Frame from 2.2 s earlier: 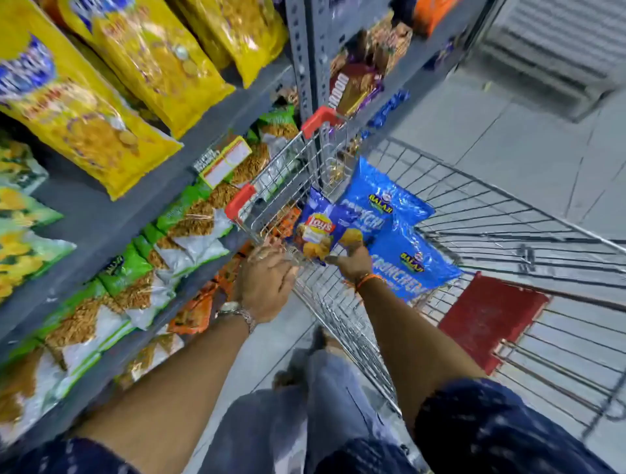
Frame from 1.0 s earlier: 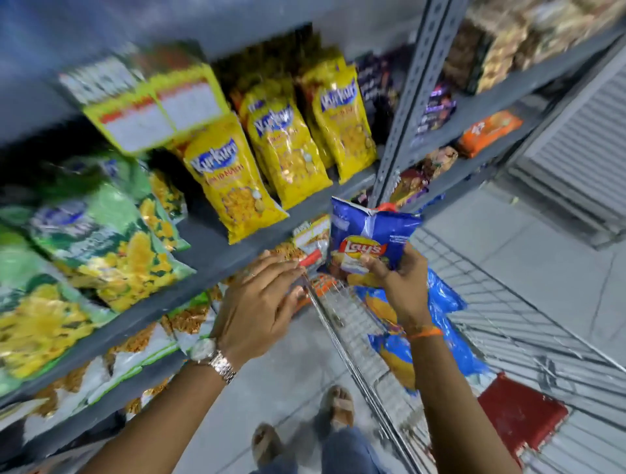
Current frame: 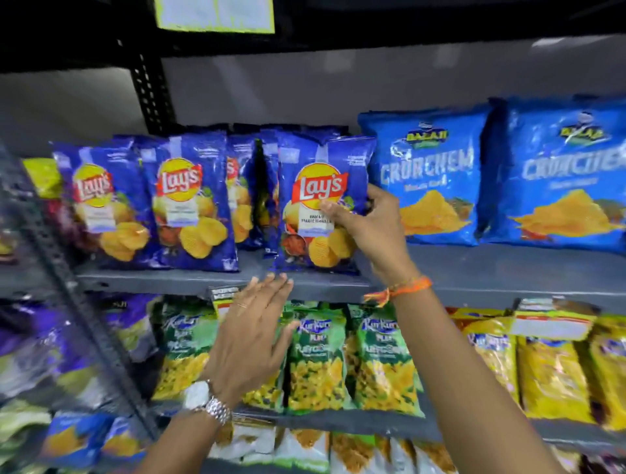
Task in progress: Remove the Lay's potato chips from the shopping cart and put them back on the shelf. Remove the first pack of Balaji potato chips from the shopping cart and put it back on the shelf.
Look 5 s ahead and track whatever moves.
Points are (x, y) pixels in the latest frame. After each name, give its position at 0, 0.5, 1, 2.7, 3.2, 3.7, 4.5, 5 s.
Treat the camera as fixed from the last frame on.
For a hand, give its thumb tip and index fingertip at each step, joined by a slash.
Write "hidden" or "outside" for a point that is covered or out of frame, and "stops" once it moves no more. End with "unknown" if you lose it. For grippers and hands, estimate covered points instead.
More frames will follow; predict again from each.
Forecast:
dark blue Lay's chips bag: (320, 202) (305, 205) (290, 211) stops
left hand: (294, 316)/(286, 282) (292, 310)/(289, 280) (401, 367)/(412, 337) unknown
right hand: (321, 207)/(332, 196) (307, 211)/(326, 198) (434, 238)/(451, 227) unknown

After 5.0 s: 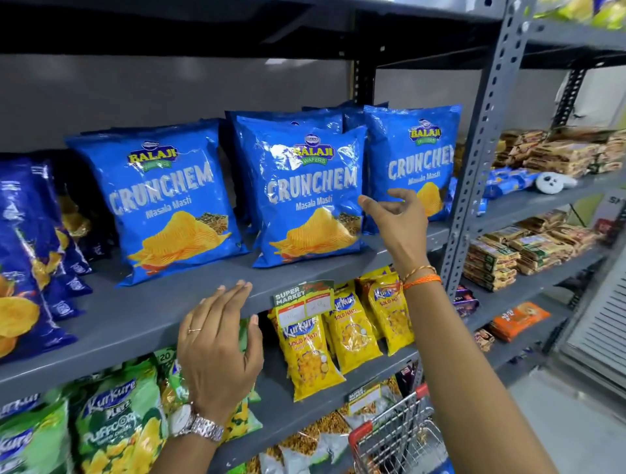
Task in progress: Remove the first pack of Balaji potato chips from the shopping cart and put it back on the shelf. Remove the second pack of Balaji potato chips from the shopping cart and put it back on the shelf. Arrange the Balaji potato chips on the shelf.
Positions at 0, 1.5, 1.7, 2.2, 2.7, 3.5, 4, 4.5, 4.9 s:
blue Balaji Crunchem chips bag: hidden outside outside (465, 434) (405, 264) (173, 217) (157, 220) stops
left hand: (250, 314)/(246, 286) outside outside outside (255, 376)/(240, 331) (154, 360)/(122, 326) (152, 359)/(126, 327) (175, 352)/(154, 321) (192, 346)/(172, 315)
right hand: (363, 194)/(386, 190) outside outside (471, 470)/(482, 450) (414, 286)/(431, 261) (194, 226)/(202, 209) (191, 235)/(223, 202) (317, 207)/(352, 187) (328, 196)/(339, 162)

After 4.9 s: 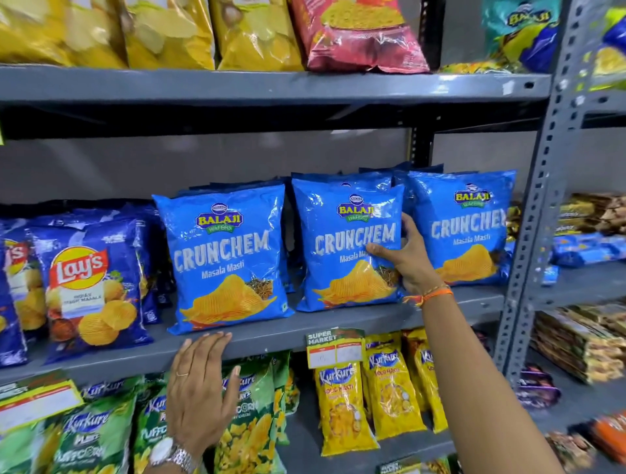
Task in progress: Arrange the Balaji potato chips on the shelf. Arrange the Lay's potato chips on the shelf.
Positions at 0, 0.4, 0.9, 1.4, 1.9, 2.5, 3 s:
dark blue Lay's chips bag: (90, 285) (90, 285) (90, 285) (90, 285) (90, 285) (87, 284) (74, 285)
left hand: (232, 366)/(223, 336) (233, 366)/(222, 336) (210, 377)/(204, 339) (194, 376)/(196, 341) (187, 383)/(183, 343) outside outside
right hand: (367, 250)/(382, 220) (371, 245)/(387, 216) (302, 248)/(340, 220) (239, 279)/(264, 253) (236, 282)/(283, 245) (80, 331)/(129, 282) (66, 329)/(109, 295)

